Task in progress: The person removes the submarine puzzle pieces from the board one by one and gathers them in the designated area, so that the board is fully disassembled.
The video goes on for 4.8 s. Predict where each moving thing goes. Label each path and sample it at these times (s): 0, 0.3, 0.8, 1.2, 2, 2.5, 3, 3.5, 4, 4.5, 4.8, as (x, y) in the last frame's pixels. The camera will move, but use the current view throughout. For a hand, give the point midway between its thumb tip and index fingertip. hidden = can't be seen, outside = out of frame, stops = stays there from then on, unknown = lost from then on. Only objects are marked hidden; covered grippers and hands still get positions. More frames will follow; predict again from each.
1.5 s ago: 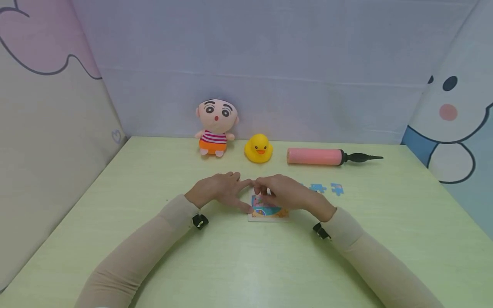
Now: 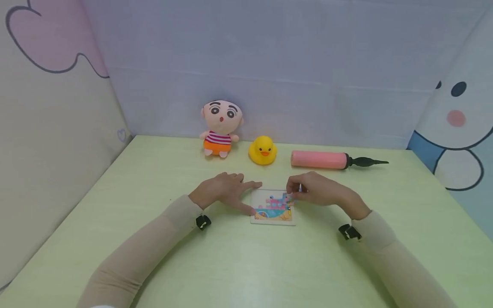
puzzle piece with submarine tail: (288, 198) (299, 201) (303, 204) (304, 205) stops
right hand: (289, 198) (300, 199) (305, 201) (306, 203) (307, 204) (306, 203) (299, 200) (287, 202) (279, 205) (275, 206) (275, 207)

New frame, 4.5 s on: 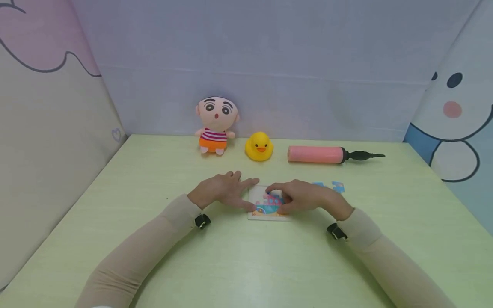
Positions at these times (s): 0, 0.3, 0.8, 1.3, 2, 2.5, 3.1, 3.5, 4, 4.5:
pink submarine body puzzle piece: (270, 200) (270, 200) (271, 199) (272, 198) (276, 197) (277, 198) (287, 197) (294, 195) (303, 194) (312, 194)
right hand: (271, 203) (272, 204) (273, 204) (273, 202) (275, 200) (278, 199) (289, 197) (293, 193) (301, 191) (310, 191)

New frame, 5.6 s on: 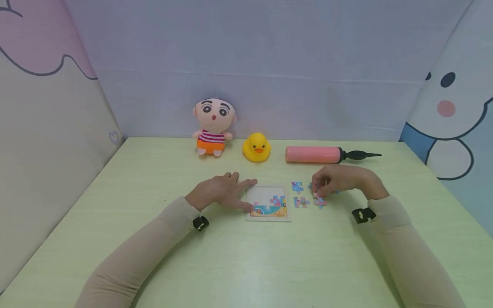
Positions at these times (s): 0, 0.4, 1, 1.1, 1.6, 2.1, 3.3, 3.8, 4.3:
right hand: (315, 195) (315, 195) (316, 195) (316, 195) (311, 193) (301, 194) (278, 204) stops

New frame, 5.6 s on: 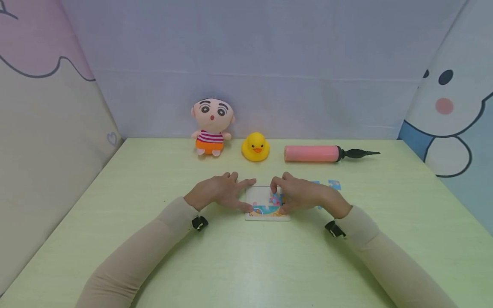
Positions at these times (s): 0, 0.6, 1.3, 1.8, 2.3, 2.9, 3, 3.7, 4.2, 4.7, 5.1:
puzzle piece with submarine nose: (277, 198) (277, 198) (278, 198) (282, 197) (291, 196) (299, 194) (301, 193) (311, 191) (322, 191) (330, 193) (334, 196)
right hand: (276, 204) (275, 202) (276, 200) (279, 201) (291, 198) (299, 195) (301, 194) (310, 194) (321, 192) (328, 196) (332, 198)

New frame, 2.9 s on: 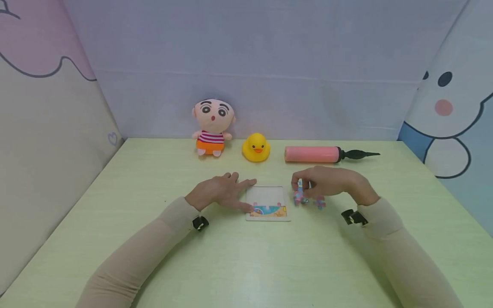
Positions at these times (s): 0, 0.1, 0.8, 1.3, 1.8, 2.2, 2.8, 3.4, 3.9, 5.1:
puzzle piece with submarine nose: (300, 194) (301, 193) (312, 192) (322, 192) (330, 194) (334, 196) (337, 198) stops
right hand: (300, 196) (301, 194) (310, 194) (321, 193) (328, 196) (332, 199) (334, 197) (334, 195) (326, 191) (300, 191)

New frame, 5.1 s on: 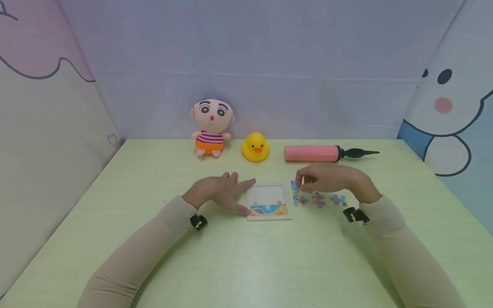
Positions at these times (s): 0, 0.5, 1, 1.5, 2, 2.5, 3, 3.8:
right hand: (299, 190) (292, 197) (273, 199) (260, 211) (258, 212) (258, 211) (258, 206) (264, 200)

